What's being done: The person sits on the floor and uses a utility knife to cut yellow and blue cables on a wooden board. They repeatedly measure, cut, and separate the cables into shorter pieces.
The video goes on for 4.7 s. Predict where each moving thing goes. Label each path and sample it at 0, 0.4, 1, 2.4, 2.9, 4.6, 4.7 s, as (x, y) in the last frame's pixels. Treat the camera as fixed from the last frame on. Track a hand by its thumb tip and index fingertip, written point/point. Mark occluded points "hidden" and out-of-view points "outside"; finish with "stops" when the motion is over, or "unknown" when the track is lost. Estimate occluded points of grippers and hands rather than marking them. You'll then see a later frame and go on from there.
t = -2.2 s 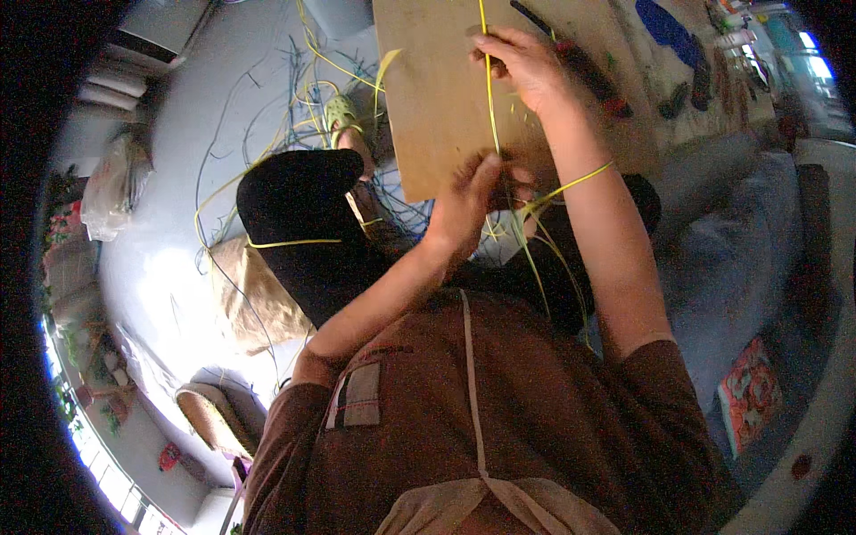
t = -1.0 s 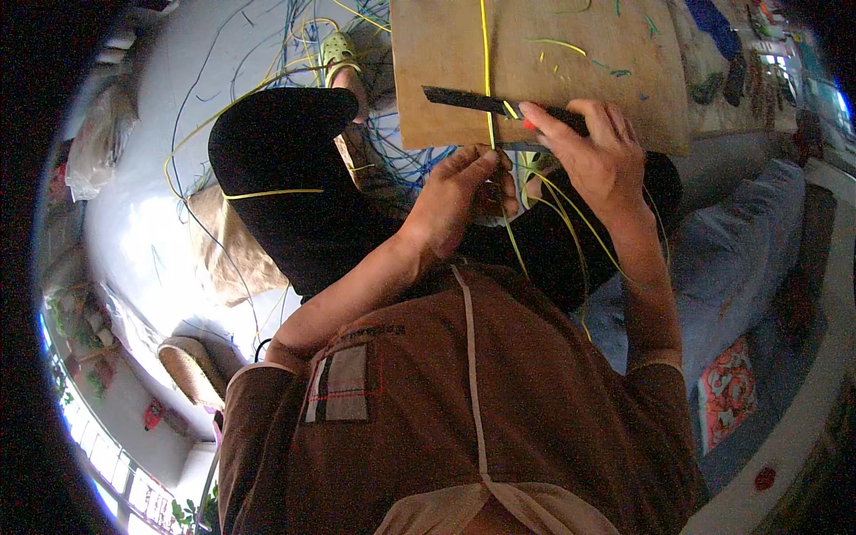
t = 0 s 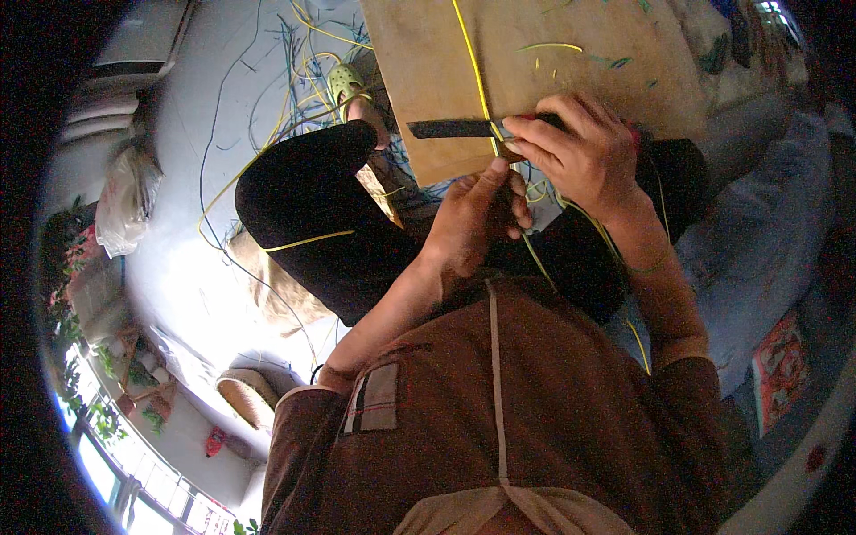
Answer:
black and red utility knife: (524, 128) (520, 131) (510, 119) (539, 149) (534, 144) (535, 130) (535, 130)
long yellow-green cable: (495, 144) (495, 151) (485, 159) (508, 156) (507, 159) (507, 149) (508, 149)
left hand: (497, 157)/(519, 188) (498, 164)/(514, 196) (493, 174)/(505, 199) (504, 162)/(524, 177) (505, 170)/(521, 184) (505, 154)/(523, 172) (508, 156)/(523, 170)
right hand: (524, 144)/(521, 127) (515, 140)/(522, 124) (500, 123)/(508, 108) (542, 158)/(544, 142) (527, 147)/(534, 131) (526, 136)/(534, 123) (527, 137)/(535, 123)

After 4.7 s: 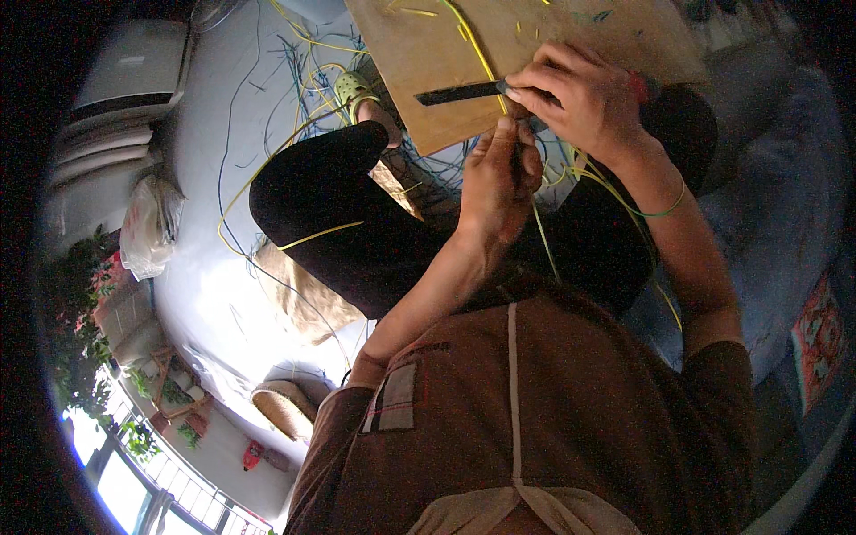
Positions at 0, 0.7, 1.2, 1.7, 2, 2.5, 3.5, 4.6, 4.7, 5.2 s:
black and red utility knife: (527, 88) (508, 73) (424, 23) (478, 21) (541, 84) (533, 92) (501, 55) stops
long yellow-green cable: (504, 111) (495, 127) (541, 192) (519, 115) (518, 113) (512, 115) (537, 167) (524, 125) (524, 128) (505, 111)
left hand: (506, 118)/(523, 130) (498, 137)/(517, 156) (557, 241)/(574, 267) (519, 124)/(538, 131) (519, 122)/(535, 132) (514, 122)/(531, 137) (546, 187)/(562, 214) (545, 117)/(556, 115) (538, 130)/(549, 126) (512, 114)/(538, 142)
right hand: (521, 96)/(526, 82) (498, 68)/(509, 60) (469, 16)/(474, 7) (465, 18)/(477, 12) (538, 88)/(538, 72) (525, 96)/(525, 83) (495, 55)/(503, 46) (480, 52)/(489, 38) stops

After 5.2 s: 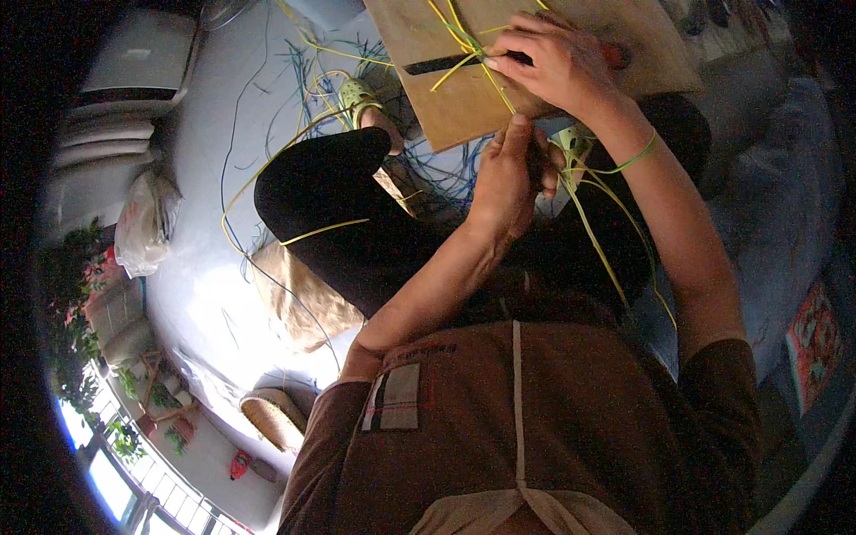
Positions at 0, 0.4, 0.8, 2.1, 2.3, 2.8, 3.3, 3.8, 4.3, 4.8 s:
black and red utility knife: (508, 56) (511, 56) (507, 45) (554, 40) (518, 93) (508, 98) (510, 71) (509, 100) (507, 101) (500, 93)
long yellow-green cable: (514, 112) (533, 153) (564, 201) (522, 175) (527, 185) (537, 186) (551, 207) (543, 188) stops
left hand: (519, 115)/(543, 142) (537, 161)/(562, 192) (609, 305)/(615, 329) (486, 132)/(512, 133) (484, 133)/(511, 135) (491, 130)/(517, 137) (510, 149)/(530, 159) (500, 129)/(520, 141) stops
right hand: (492, 62)/(500, 47) (500, 59)/(511, 52) (496, 49)/(505, 44) (545, 47)/(548, 39) (516, 95)/(515, 82) (501, 104)/(504, 91) (496, 76)/(506, 65) (502, 105)/(509, 94) (499, 105)/(500, 92) (489, 97)/(495, 83)

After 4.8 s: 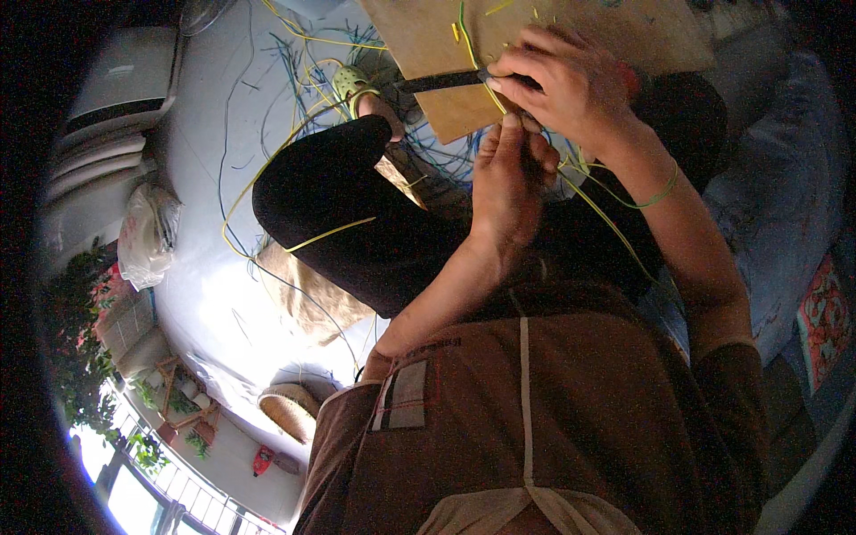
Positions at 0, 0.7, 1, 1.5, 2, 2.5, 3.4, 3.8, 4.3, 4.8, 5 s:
black and red utility knife: (511, 78) (526, 76) (525, 74) (518, 73) (499, 14) (530, 73) (524, 76) (513, 68) (490, 22) (473, 74) (475, 73)
long yellow-green cable: (562, 177) (561, 184) (560, 181) (562, 183) (575, 192) (564, 174) (573, 170) (564, 174) (554, 195) stops
left hand: (510, 114)/(530, 129) (513, 117)/(529, 130) (514, 116)/(532, 130) (517, 117)/(530, 135) (526, 128)/(547, 143) (529, 126)/(550, 123) (511, 107)/(538, 125) (508, 113)/(529, 128) (488, 138)/(514, 150) (476, 130)/(497, 140) (474, 127)/(495, 140)
right hand: (498, 82)/(504, 66) (520, 81)/(524, 65) (514, 77)/(516, 61) (510, 70)/(522, 61) (482, 14)/(503, 7) (524, 76)/(522, 61) (513, 78)/(518, 64) (512, 75)/(520, 65) (479, 22)/(492, 17) (466, 79)/(475, 66) (468, 76)/(468, 63)

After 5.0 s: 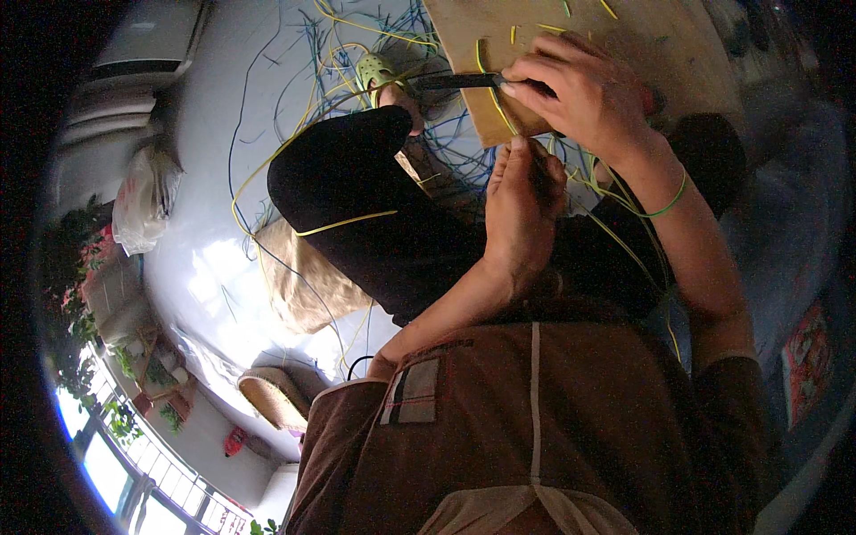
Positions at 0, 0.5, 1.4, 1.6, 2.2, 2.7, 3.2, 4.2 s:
black and red utility knife: (527, 84) (524, 86) (509, 58) (513, 59) (519, 61) (542, 54) outside (622, 2)
long yellow-green cable: (586, 213) (578, 213) (571, 199) (579, 202) (583, 210) (578, 201) (560, 210) (487, 150)
left hand: (515, 137)/(534, 153) (519, 143)/(532, 148) (517, 141)/(533, 147) (516, 135)/(534, 143) (514, 138)/(530, 146) (517, 140)/(540, 153) (507, 142)/(529, 154) (365, 27)/(385, 20)
right hand: (520, 86)/(521, 73) (512, 86)/(517, 73) (500, 54)/(514, 48) (508, 59)/(522, 57) (509, 58)/(521, 50) (524, 55)/(532, 44) outside (500, 119)/(488, 93)

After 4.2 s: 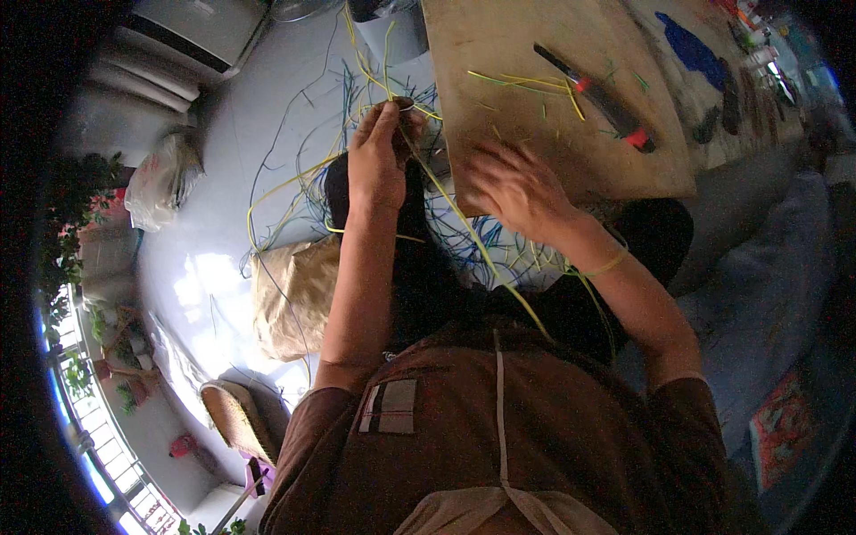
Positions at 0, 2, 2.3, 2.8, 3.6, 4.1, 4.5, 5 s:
long yellow-green cable: (461, 217) outside (451, 158) (470, 190) (521, 281) (789, 282) (790, 284) (802, 313)
left hand: (391, 106)/(405, 103) outside outside unknown
right hand: (476, 194)/(471, 173) (663, 288)/(657, 276) (642, 364)/(639, 346) (554, 426)/(565, 411) (697, 394)/(700, 396) unknown

